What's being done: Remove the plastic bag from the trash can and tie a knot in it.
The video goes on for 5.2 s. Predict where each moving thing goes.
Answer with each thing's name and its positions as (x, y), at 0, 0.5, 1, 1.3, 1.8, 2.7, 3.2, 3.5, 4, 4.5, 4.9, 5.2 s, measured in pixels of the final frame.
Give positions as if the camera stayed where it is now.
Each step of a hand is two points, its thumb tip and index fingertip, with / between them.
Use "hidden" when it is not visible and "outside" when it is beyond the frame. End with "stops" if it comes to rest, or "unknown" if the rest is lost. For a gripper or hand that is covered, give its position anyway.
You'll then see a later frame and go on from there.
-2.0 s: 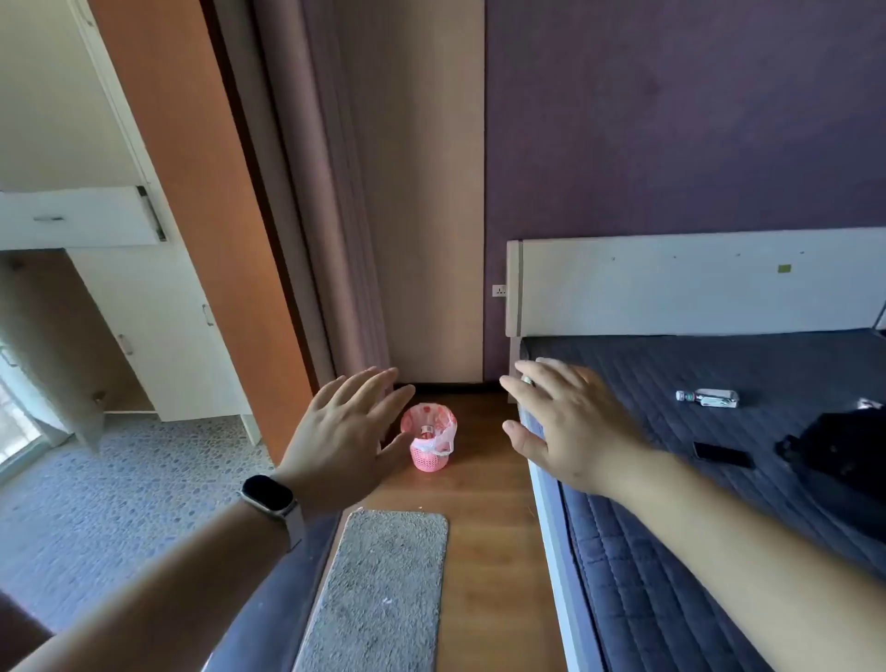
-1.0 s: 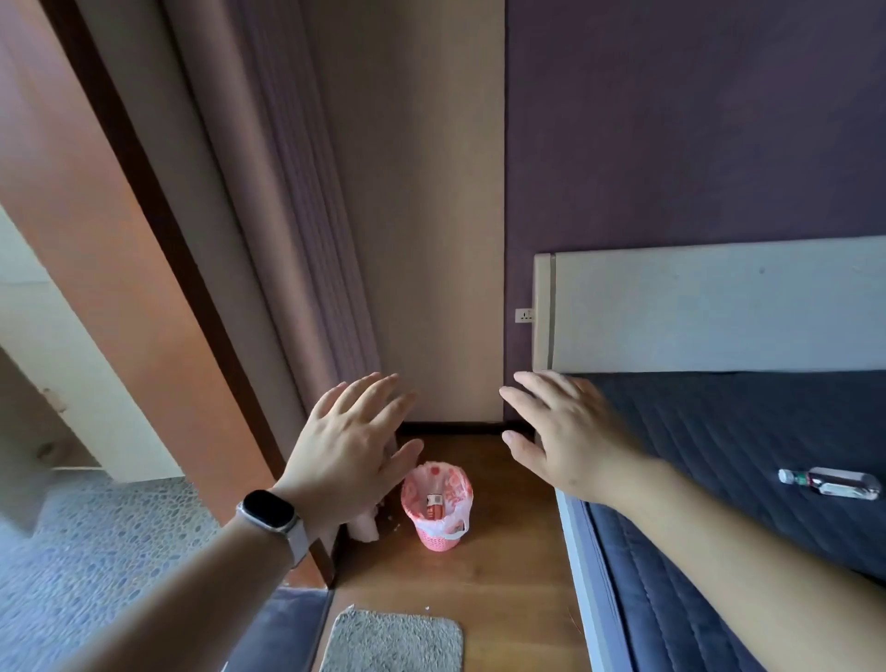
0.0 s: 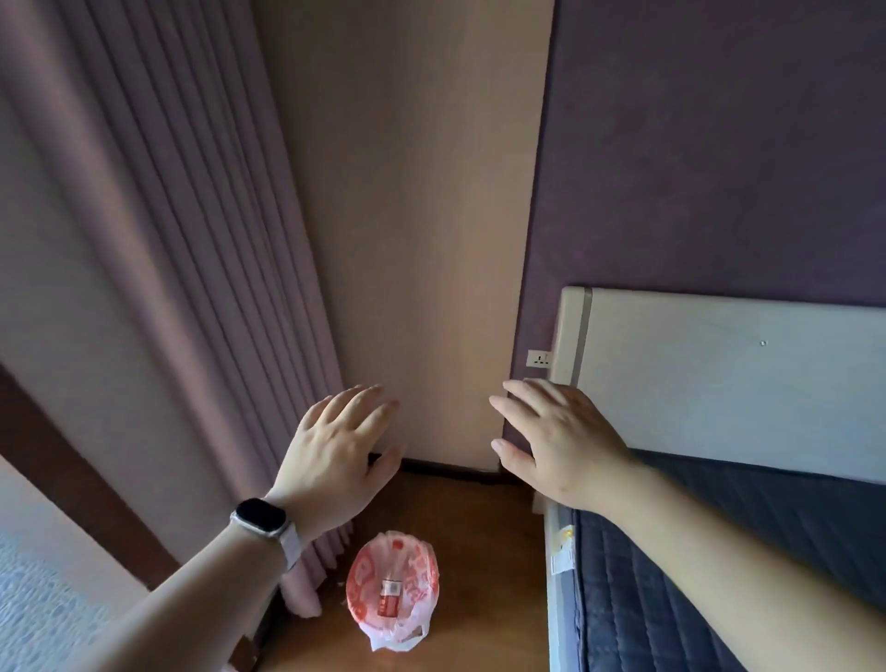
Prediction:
left hand: (397, 447)/(390, 409) (354, 345)/(346, 325) (310, 343)/(289, 330) (325, 345)/(302, 338) (340, 424)/(316, 423) (397, 608)/(381, 621) (400, 621)/(397, 638) (393, 627)/(396, 632) (393, 605)/(398, 612) (396, 607)/(395, 618) (390, 605)/(391, 625) (389, 614)/(390, 624)
right hand: (498, 440)/(498, 405) (410, 331)/(411, 315) (351, 313)/(335, 303) (358, 315)/(339, 312) (360, 387)/(340, 390) (404, 535)/(394, 530) (406, 539)/(399, 535) (406, 537)/(411, 537) (407, 543)/(413, 539) (409, 553)/(412, 550) (411, 545)/(400, 531) (411, 542)/(407, 533)

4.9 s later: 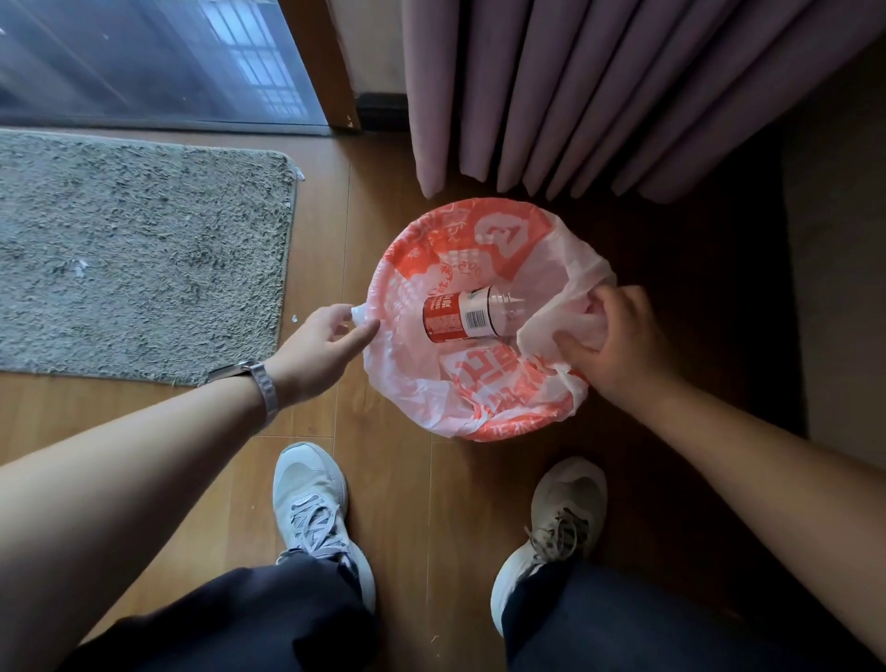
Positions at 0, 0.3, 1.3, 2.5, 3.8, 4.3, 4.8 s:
white and red plastic bag: (478, 321) (483, 306) (529, 327) hidden (437, 341) (468, 331) (452, 330)
left hand: (387, 316)/(374, 330) (385, 319)/(369, 327) (442, 302)/(429, 320) (364, 337)/(305, 362) (346, 277)/(336, 294) (360, 277)/(360, 281) (402, 289)/(374, 290)
right hand: (557, 334)/(589, 294) (566, 334)/(588, 315) (543, 343)/(552, 330) (544, 351)/(564, 352) (517, 269)/(528, 275) (488, 267)/(482, 272) (474, 271)/(493, 278)

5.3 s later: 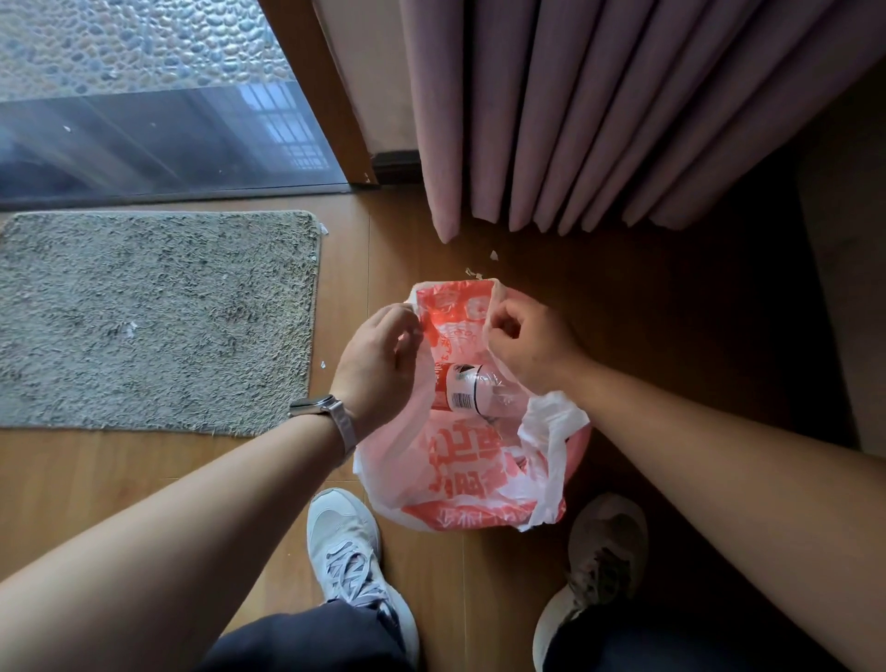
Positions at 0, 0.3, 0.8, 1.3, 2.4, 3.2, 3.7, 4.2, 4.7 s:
white and red plastic bag: (464, 423) (465, 431) (461, 438) (452, 457) outside (508, 582) (486, 572) (494, 571) (505, 566)
left hand: (410, 334)/(417, 334) (442, 364)/(434, 351) (413, 373)/(412, 343) (346, 462)/(318, 476) (465, 443)/(457, 420) (521, 263)/(558, 233) (508, 272)/(551, 275) (529, 249)/(565, 273) (507, 254)/(520, 278)
right hand: (488, 332)/(495, 340) (485, 361)/(494, 365) (502, 381)/(512, 388) (564, 473)/(573, 484) (625, 408)/(579, 427) (533, 311)/(493, 278) (534, 269)/(457, 261) (529, 262)/(492, 252) (548, 256)/(553, 270)

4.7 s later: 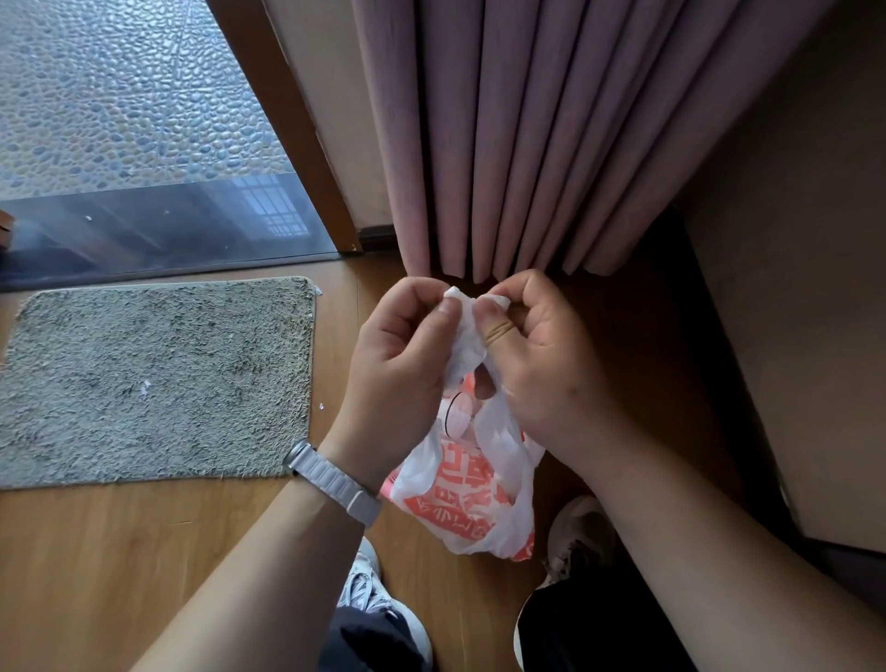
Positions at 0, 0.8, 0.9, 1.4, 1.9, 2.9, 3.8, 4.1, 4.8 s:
white and red plastic bag: (465, 460) (484, 454) (488, 462) (486, 454) (465, 443) (463, 457) (486, 436) (490, 399) (459, 414)
left hand: (455, 300)/(461, 311) (513, 357)/(479, 329) (521, 369)/(493, 319) (479, 323)/(474, 318) (442, 303)/(439, 312) (447, 311)/(446, 329) (451, 312)/(466, 313) (399, 295)/(401, 290) (385, 312)/(380, 319)
right hand: (474, 300)/(476, 306) (523, 272)/(508, 292) (512, 279)/(498, 298) (502, 293)/(516, 283) (469, 322)/(470, 313) (459, 380)/(451, 320) (488, 303)/(466, 307) (562, 259)/(541, 289) (547, 299)/(554, 341)

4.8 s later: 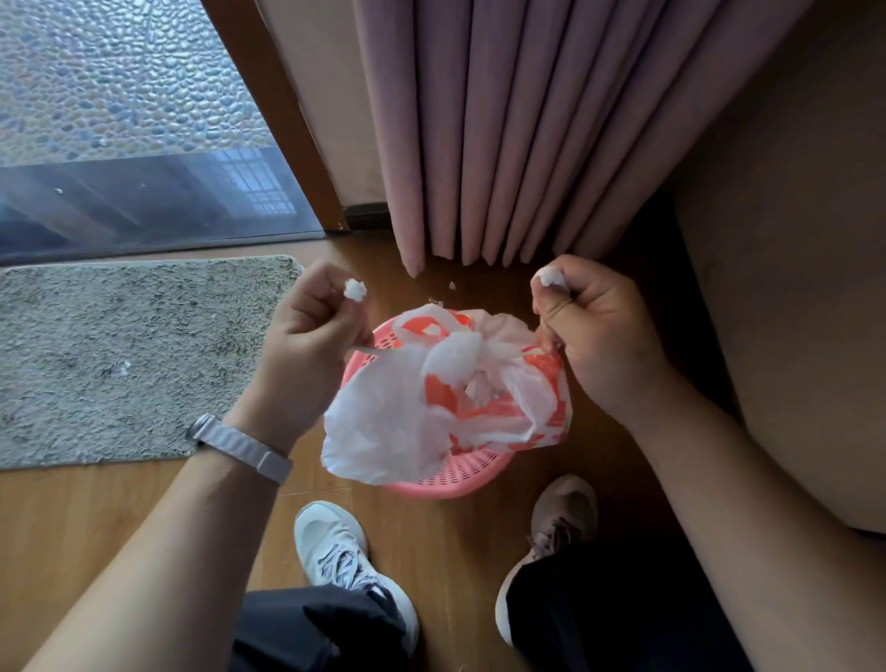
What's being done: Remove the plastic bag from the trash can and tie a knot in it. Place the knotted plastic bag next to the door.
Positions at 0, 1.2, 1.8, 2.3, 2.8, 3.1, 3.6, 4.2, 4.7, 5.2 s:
white and red plastic bag: (443, 395) (412, 344) (405, 304) (309, 109) hidden hidden hidden hidden hidden hidden
left hand: (369, 291)/(362, 298) (424, 285)/(435, 280) (405, 185)/(409, 216) outside unknown
right hand: (533, 279)/(540, 322) (420, 284)/(421, 278) (393, 276)/(404, 227) (339, 148)/(355, 117) unknown

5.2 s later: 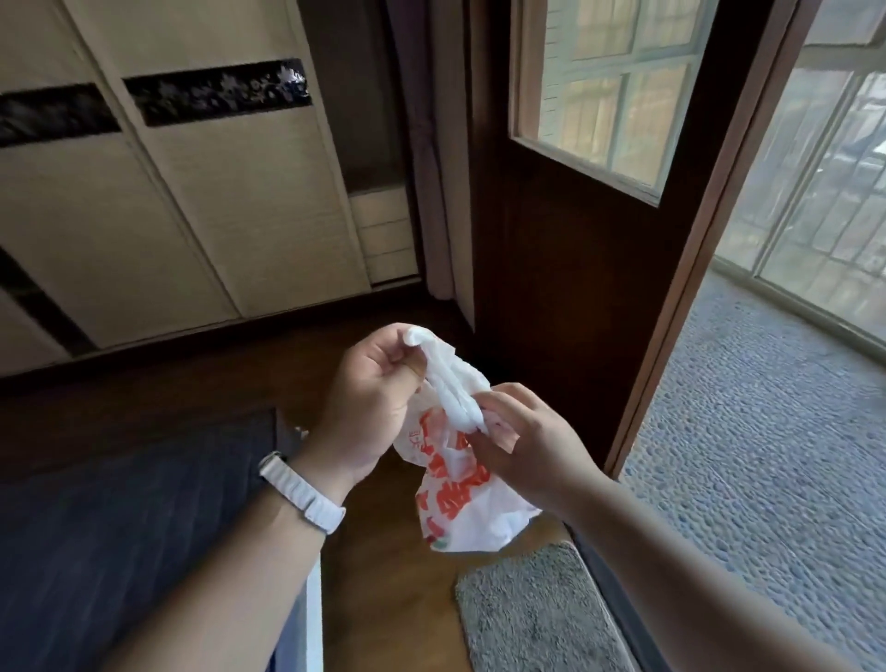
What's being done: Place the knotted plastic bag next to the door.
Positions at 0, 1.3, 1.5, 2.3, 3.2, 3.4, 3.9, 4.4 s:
white and red plastic bag: (457, 460) (323, 250) (310, 238) (330, 183) (232, 175) (221, 176) (197, 169) (160, 166)
left hand: (427, 343)/(446, 351) (286, 185)/(296, 182) (275, 180)/(284, 175) (303, 141)/(309, 142) (206, 142)/(213, 142) (192, 147)/(199, 149) (168, 141)/(175, 147) (133, 137)/(134, 140)
right hand: (467, 438)/(466, 403) (333, 251)/(330, 235) (322, 239)/(319, 226) (330, 185)/(326, 178) (237, 173)/(235, 173) (222, 174)/(220, 173) (194, 168)/(188, 168) (153, 169)/(151, 170)

